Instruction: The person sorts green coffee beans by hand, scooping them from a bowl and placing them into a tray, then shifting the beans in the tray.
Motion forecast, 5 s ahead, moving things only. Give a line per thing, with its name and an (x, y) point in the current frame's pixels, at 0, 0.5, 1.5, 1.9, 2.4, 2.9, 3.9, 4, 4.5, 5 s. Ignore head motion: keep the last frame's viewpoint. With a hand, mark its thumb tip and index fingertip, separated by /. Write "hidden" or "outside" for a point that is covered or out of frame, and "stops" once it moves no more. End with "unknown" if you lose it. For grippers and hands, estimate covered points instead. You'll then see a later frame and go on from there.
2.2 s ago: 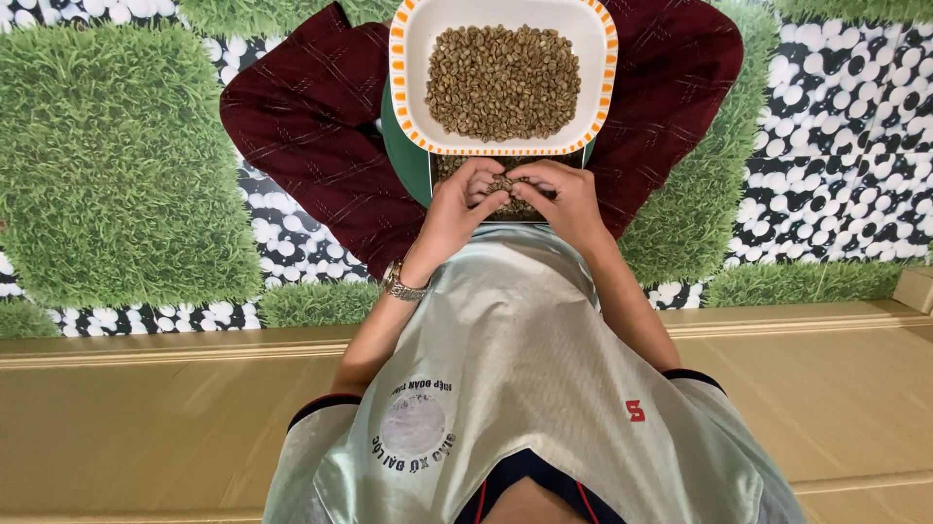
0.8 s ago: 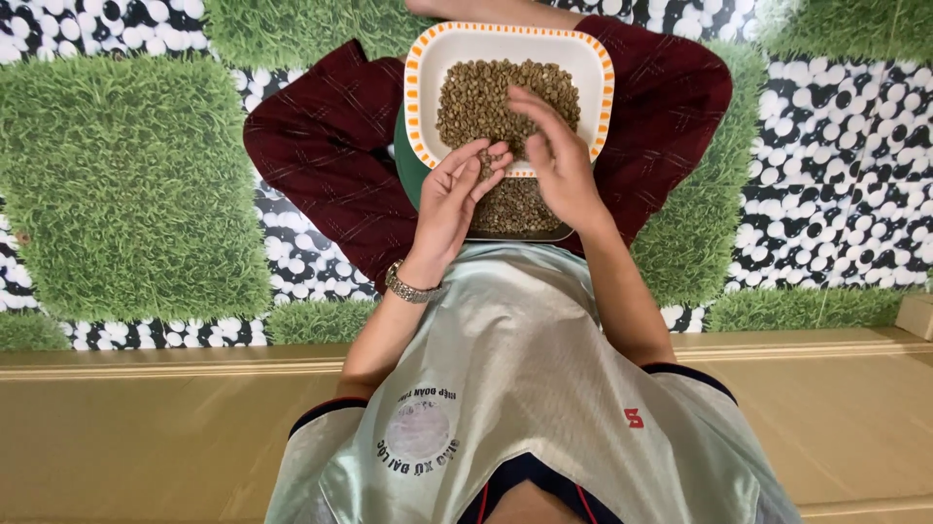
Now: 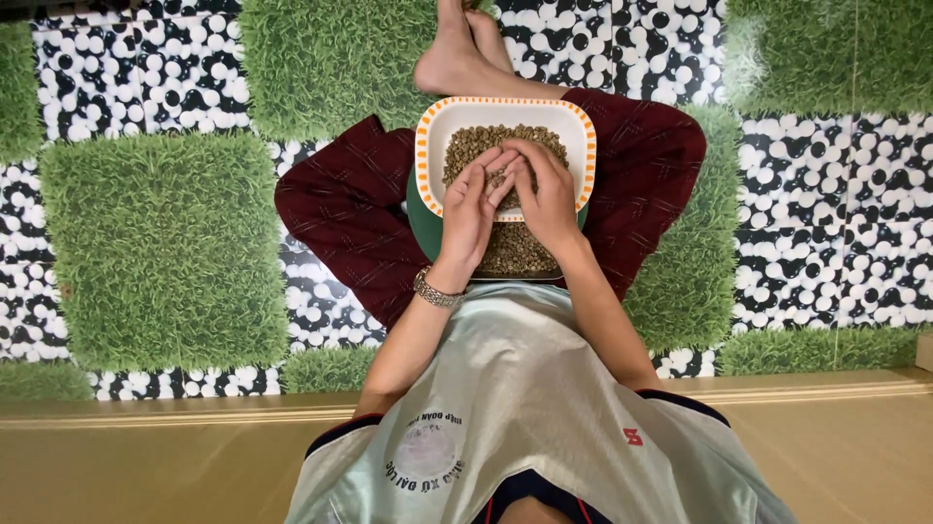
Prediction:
left hand: (480, 166)/(500, 147) (479, 166)/(495, 140) (484, 175)/(499, 145) (479, 173)/(504, 146) (475, 174)/(505, 146) (500, 179)/(516, 152) (496, 161)/(508, 130) (494, 162)/(506, 130) (492, 180)/(504, 167) (498, 251)/(501, 243)
right hand: (519, 163)/(506, 140) (522, 160)/(513, 130) (495, 173)/(507, 134) (510, 160)/(511, 132) (522, 148)/(516, 129) (526, 151)/(506, 136) (505, 168)/(521, 117) (507, 166)/(523, 117) (517, 174)/(517, 153) (515, 265)/(509, 253)

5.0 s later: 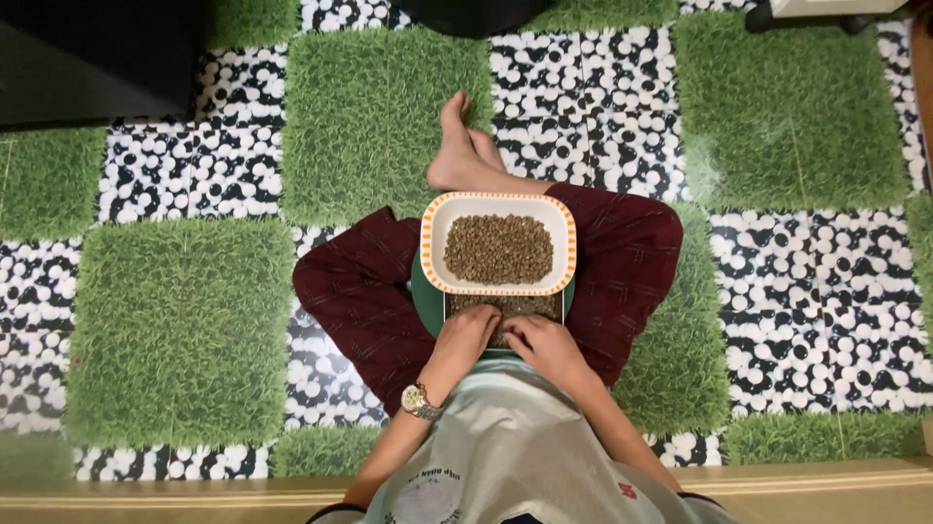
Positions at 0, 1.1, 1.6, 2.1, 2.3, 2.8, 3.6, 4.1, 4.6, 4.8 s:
left hand: (496, 318)/(499, 312) (520, 321)/(504, 315) (513, 314)/(497, 310) (507, 311)/(499, 300) (501, 308)/(494, 303) (507, 300)/(501, 296) (504, 301)/(496, 298) (506, 311)/(498, 302) (503, 310)/(494, 299) (501, 305)/(495, 296)

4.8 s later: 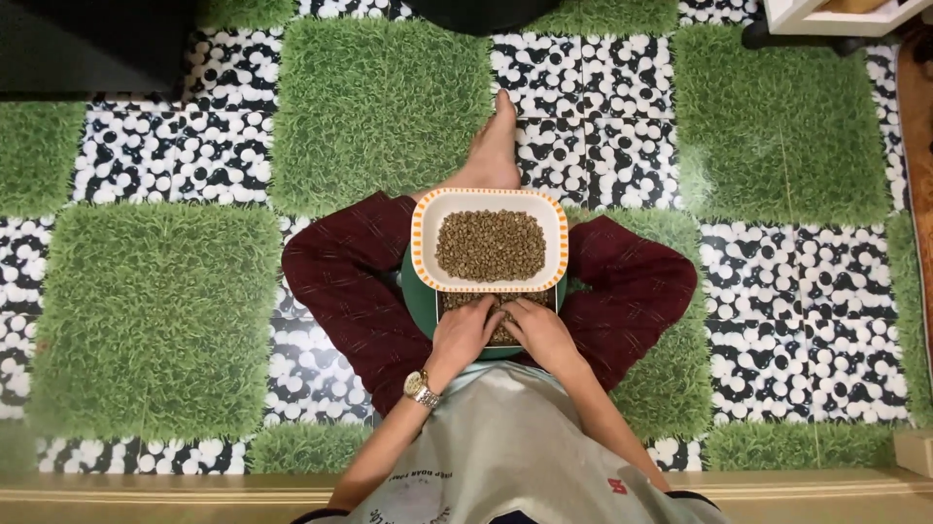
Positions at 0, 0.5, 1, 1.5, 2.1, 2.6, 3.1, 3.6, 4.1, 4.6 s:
left hand: (498, 314)/(492, 305) (498, 307)/(494, 307) (499, 302)/(493, 313) (501, 302)/(486, 321) (499, 300)/(484, 322) (504, 304)/(491, 318) (503, 310)/(495, 314) (503, 311)/(495, 316) (497, 307)/(498, 304) (466, 266)/(465, 258)
right hand: (508, 325)/(506, 307) (506, 318)/(505, 308) (506, 312)/(505, 308) (506, 311)/(505, 308) (510, 308)/(509, 304) (515, 275)/(513, 273) (515, 265)/(512, 265) (513, 260)/(507, 257) (513, 308)/(512, 302) (513, 344)/(517, 324)

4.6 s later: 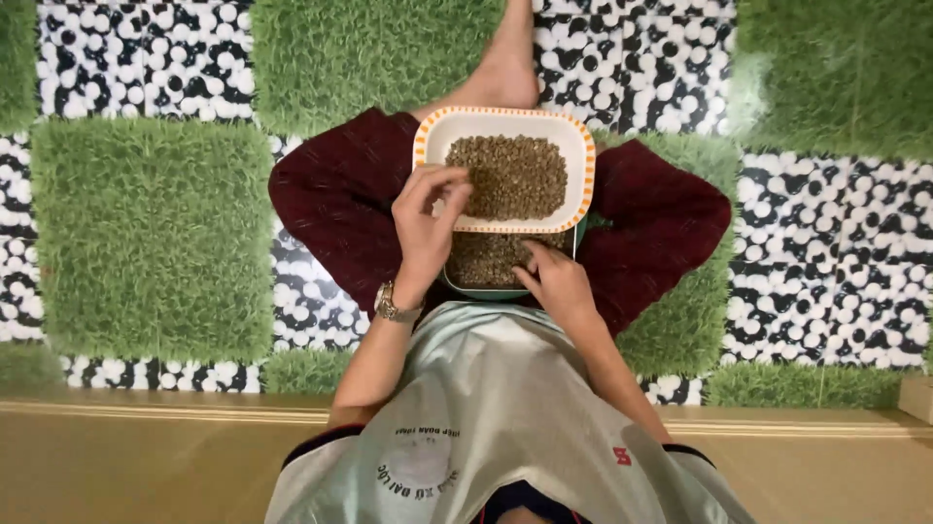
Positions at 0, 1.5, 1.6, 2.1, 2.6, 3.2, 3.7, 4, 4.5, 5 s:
handful of green coffee beans: hidden hidden (506, 269) (506, 272) (510, 272) (511, 271) (505, 266) (504, 258) (506, 228) hidden
left hand: (469, 188)/(468, 179) (498, 277)/(504, 254) (498, 277)/(504, 253) (504, 280)/(505, 256) (507, 278)/(507, 256) (505, 275)/(507, 259) (499, 272)/(507, 263) (500, 262)/(504, 253) (494, 228)/(499, 220) (461, 210)/(476, 198)
right hand: (521, 271)/(527, 250) (522, 276)/(516, 258) (522, 277)/(515, 260) (519, 279)/(512, 264) (518, 279)/(514, 262) (520, 277)/(512, 265) (513, 277)/(508, 265) (512, 266)/(504, 254) (518, 232)/(509, 222) (536, 211)/(526, 199)

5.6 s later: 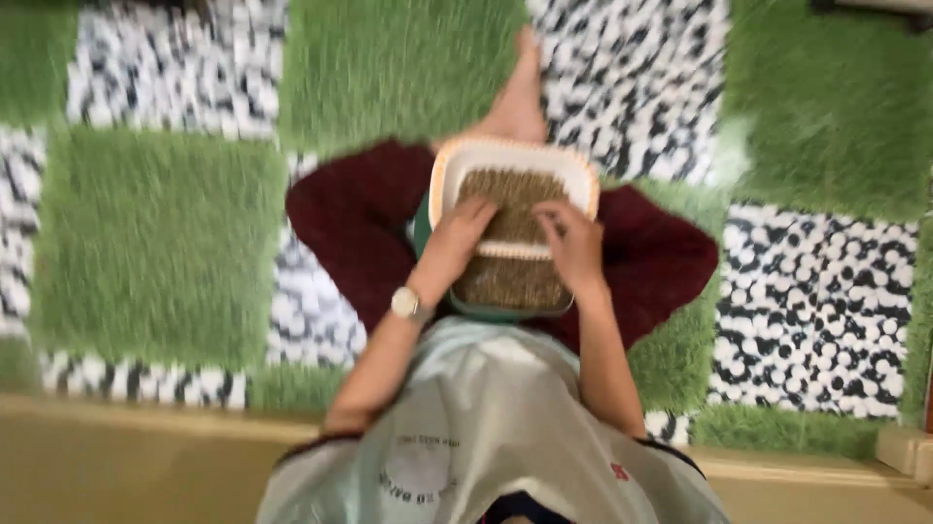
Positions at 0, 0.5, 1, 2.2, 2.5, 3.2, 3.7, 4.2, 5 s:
left hand: (470, 233)/(499, 211) (493, 232)/(500, 214) (485, 242)/(491, 220) (509, 291)/(509, 283) (507, 294)/(507, 287) (508, 296)/(507, 290) (510, 296)/(510, 289) stops
right hand: (539, 226)/(533, 219) (534, 230)/(528, 222) (536, 247)/(537, 238) (519, 296)/(519, 286) (518, 296)/(519, 287) (522, 294)/(521, 289) (522, 292)/(521, 290) stops

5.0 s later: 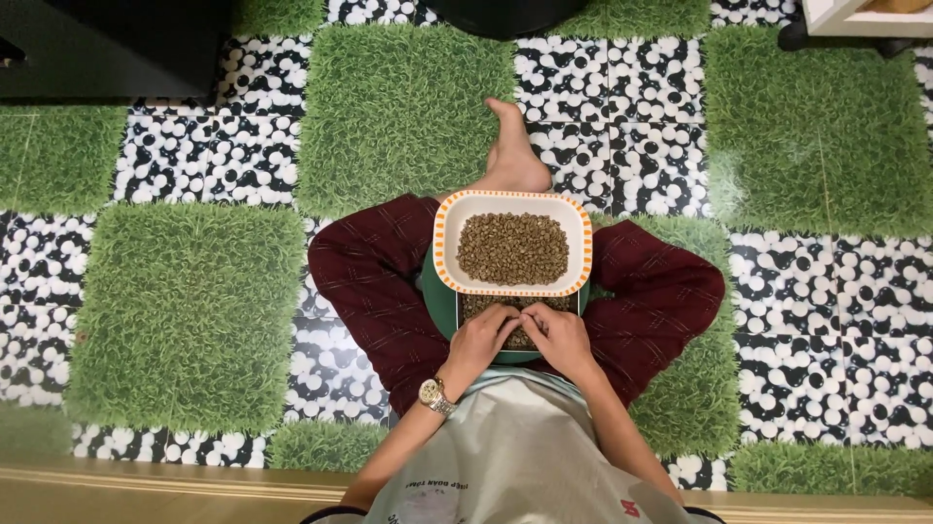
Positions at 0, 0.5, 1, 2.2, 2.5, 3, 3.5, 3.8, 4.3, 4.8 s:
left hand: (517, 320)/(517, 314) (516, 320)/(517, 317) (517, 319)/(519, 316) (514, 316)/(512, 313) (499, 286)/(490, 281) (507, 335)/(504, 311) (508, 326)/(490, 290) (513, 318)/(490, 286) (510, 319)/(501, 291) (510, 325)/(508, 293)
right hand: (526, 314)/(523, 320) (528, 313)/(525, 322) (529, 312)/(524, 319) (540, 294)/(539, 293) (544, 288)/(546, 284) (527, 352)/(537, 320) (511, 348)/(545, 306) (505, 335)/(539, 297) (505, 324)/(538, 290) (503, 332)/(523, 295)

